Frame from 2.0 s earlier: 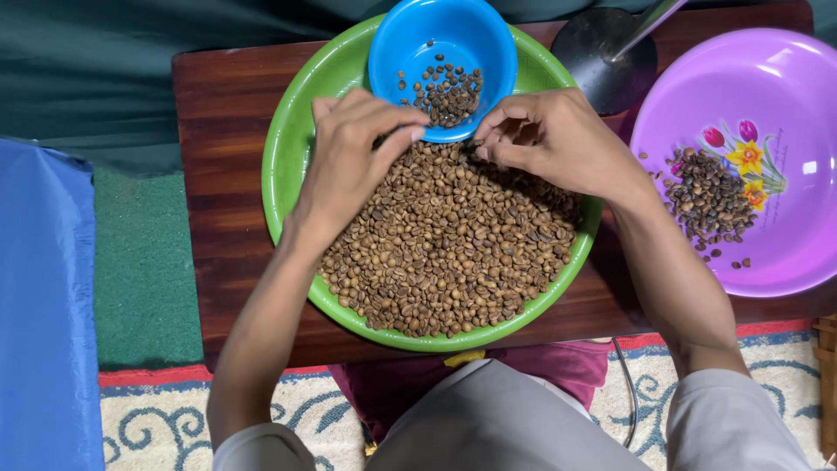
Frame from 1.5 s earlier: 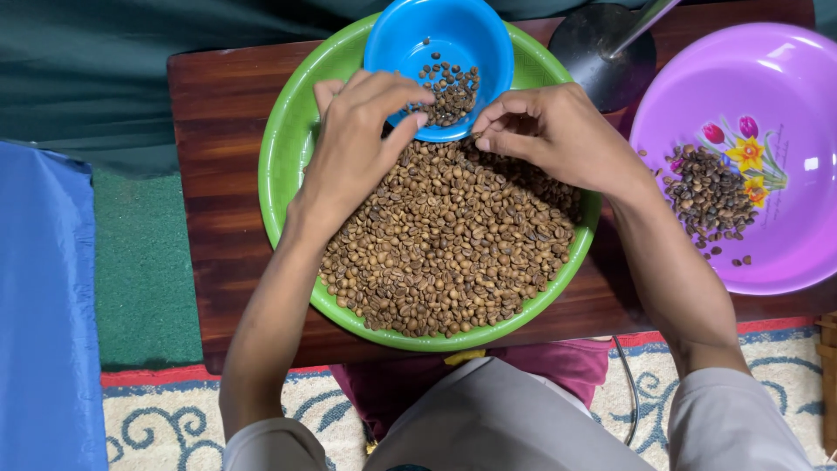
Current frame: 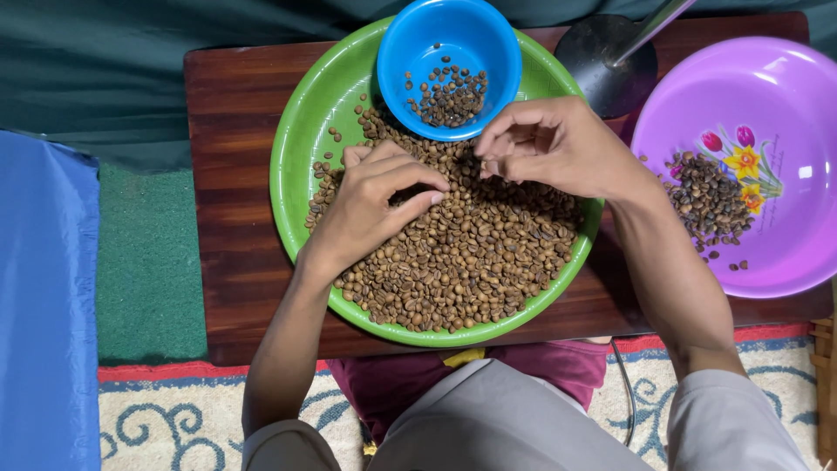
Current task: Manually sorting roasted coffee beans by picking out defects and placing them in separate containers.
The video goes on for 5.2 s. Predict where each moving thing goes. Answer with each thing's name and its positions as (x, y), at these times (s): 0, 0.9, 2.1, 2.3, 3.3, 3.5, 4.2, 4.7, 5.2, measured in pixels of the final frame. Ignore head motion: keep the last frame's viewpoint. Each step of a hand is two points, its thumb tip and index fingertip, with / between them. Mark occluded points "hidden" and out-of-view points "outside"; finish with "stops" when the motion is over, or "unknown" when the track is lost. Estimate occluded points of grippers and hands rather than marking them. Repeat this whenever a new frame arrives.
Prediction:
roasted coffee bean: hidden hidden (472, 153) (475, 153) (494, 112) hidden hidden hidden hidden
roasted coffee bean: hidden hidden (448, 180) (446, 182) (432, 90) (434, 89) hidden hidden hidden
left hand: (442, 193)/(451, 188) (433, 184)/(438, 184) (440, 185)/(451, 174) (440, 188)/(448, 173) (440, 96)/(436, 94) (439, 94)/(441, 90) (443, 212)/(447, 205) (457, 237)/(456, 220) (452, 306)/(459, 266)
right hand: (493, 171)/(475, 155) (473, 181)/(468, 165) (480, 158)/(469, 143) (484, 162)/(467, 147) (495, 114)/(487, 107) (483, 170)/(476, 161) (482, 203)/(476, 185) (477, 236)/(474, 207) (483, 249)/(476, 219)

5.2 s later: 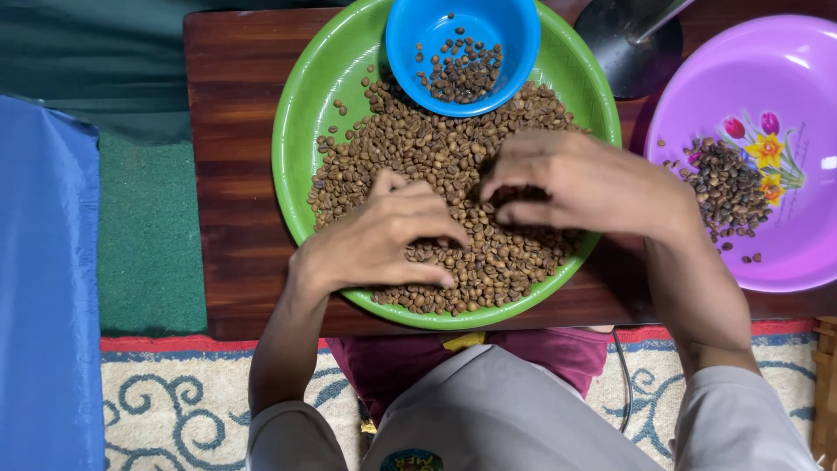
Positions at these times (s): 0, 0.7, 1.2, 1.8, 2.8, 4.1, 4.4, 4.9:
left hand: (456, 286)/(464, 245) (451, 217)/(448, 214) (445, 213)/(447, 212) (436, 215)/(456, 187) (429, 195)/(439, 172) (431, 170)/(431, 158) (429, 164)/(431, 153) (418, 156)/(440, 149)
right hand: (490, 229)/(484, 198) (488, 229)/(488, 211) (474, 224)/(473, 214) (495, 202)/(473, 191) (473, 194)/(483, 187) (495, 99)/(489, 98) (469, 199)/(455, 177) (475, 199)/(472, 179)

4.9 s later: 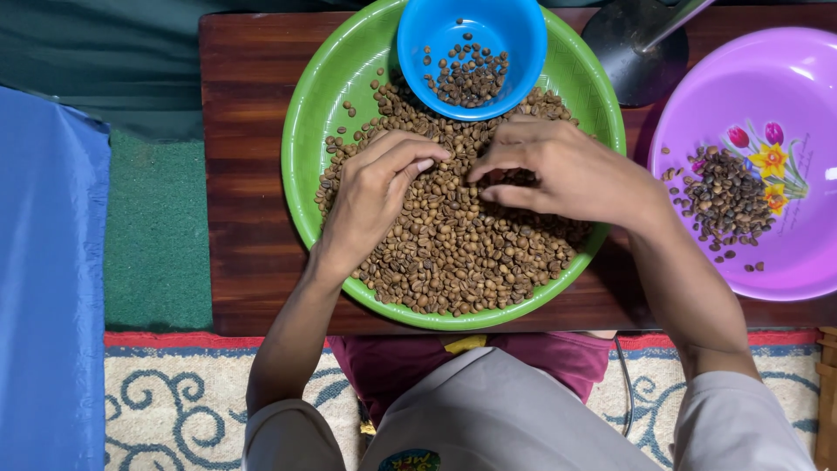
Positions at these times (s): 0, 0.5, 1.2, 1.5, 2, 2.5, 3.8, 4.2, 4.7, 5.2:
roasted coffee bean: (437, 160) (442, 82) hidden hidden hidden hidden hidden hidden hidden hidden
left hand: (427, 158)/(450, 152) (440, 91)/(450, 71) (442, 98)/(450, 78) (432, 165)/(433, 126) (430, 159)/(434, 147) (420, 159)/(428, 156) (444, 174)/(452, 169) (414, 195)/(416, 193) (366, 222)/(373, 199) (368, 233)/(380, 176)
right hand: (483, 201)/(480, 181) (504, 183)/(507, 181) (464, 168)/(457, 142) (453, 185)/(440, 149) (477, 180)/(475, 174) (472, 177)/(471, 166) (474, 197)/(473, 180) (461, 218)/(462, 201) (435, 232)/(415, 229) (437, 231)/(402, 221)

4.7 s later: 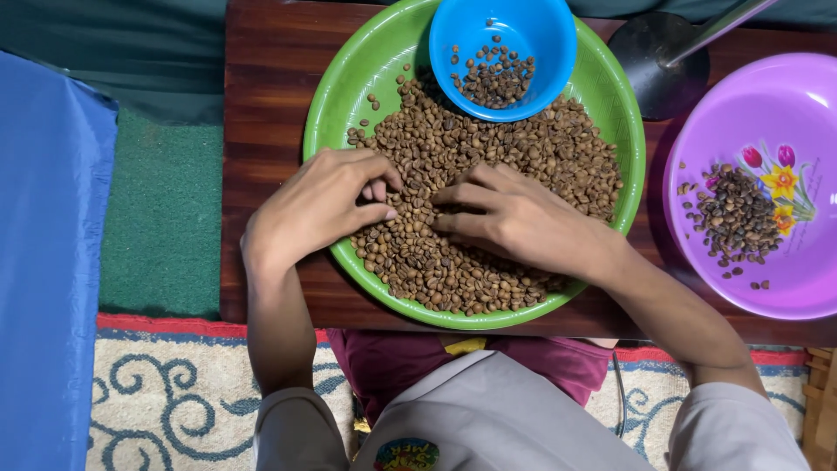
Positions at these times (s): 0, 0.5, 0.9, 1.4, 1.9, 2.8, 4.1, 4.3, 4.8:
left hand: (390, 215)/(399, 193) (391, 226)/(407, 171) (396, 220)/(422, 177) (427, 224)/(435, 188) (416, 186)/(436, 157) (446, 187)/(472, 169) (377, 262)/(389, 216) (398, 263)/(413, 223) (450, 220)/(470, 200)
right hand: (460, 229)/(440, 225) (462, 229)/(429, 216) (493, 213)/(485, 204) (500, 190)/(484, 184) (481, 212)/(467, 203) (503, 184)/(491, 169) (443, 264)/(407, 248) (457, 244)/(439, 231) (505, 192)/(491, 189)

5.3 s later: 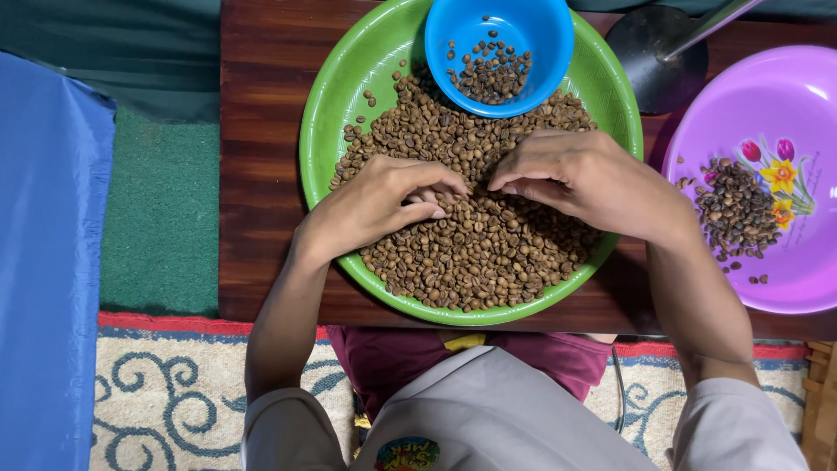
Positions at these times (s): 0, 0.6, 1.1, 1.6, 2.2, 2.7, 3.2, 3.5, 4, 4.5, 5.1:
dark roasted coffee bean: hidden hidden hidden hidden (503, 178) (511, 171) (520, 116) (526, 82) hidden hidden hidden
left hand: (442, 210)/(469, 189) (447, 209)/(470, 183) (454, 217)/(465, 194) (450, 189)/(466, 182) (452, 192)/(481, 166) (461, 196)/(479, 170) (483, 219)/(485, 200) (485, 212)/(482, 200) (478, 214)/(470, 195) (470, 191)/(476, 178) (463, 221)/(465, 196)
right hand: (505, 192)/(489, 190) (510, 182)/(496, 175) (480, 219)/(473, 205) (508, 181)/(505, 167) (511, 178)/(496, 177) (519, 170)/(502, 175) (517, 115)/(528, 121) (530, 83)/(526, 74) (538, 228)/(512, 190) (525, 182)/(514, 169) (539, 195)/(527, 173)

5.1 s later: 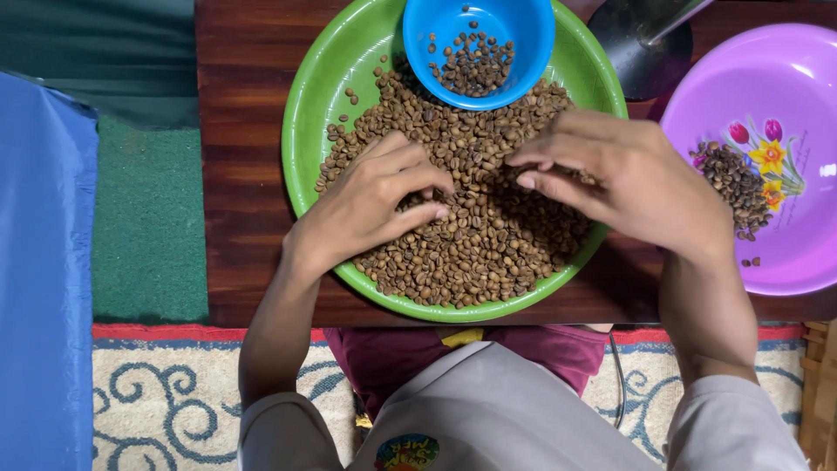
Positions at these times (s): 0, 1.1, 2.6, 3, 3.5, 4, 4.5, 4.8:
left hand: (449, 217)/(450, 192) (439, 214)/(451, 198) (439, 272)/(432, 224) (461, 259)/(460, 222) (453, 207)/(471, 197) (440, 241)/(445, 213) (456, 234)/(464, 214) (480, 250)/(492, 208)
right hand: (522, 188)/(510, 166) (492, 209)/(479, 194) (493, 226)/(461, 203) (497, 256)/(481, 229) (521, 219)/(509, 202) (532, 235)/(508, 218) (511, 216)/(487, 208) (528, 226)/(517, 204)

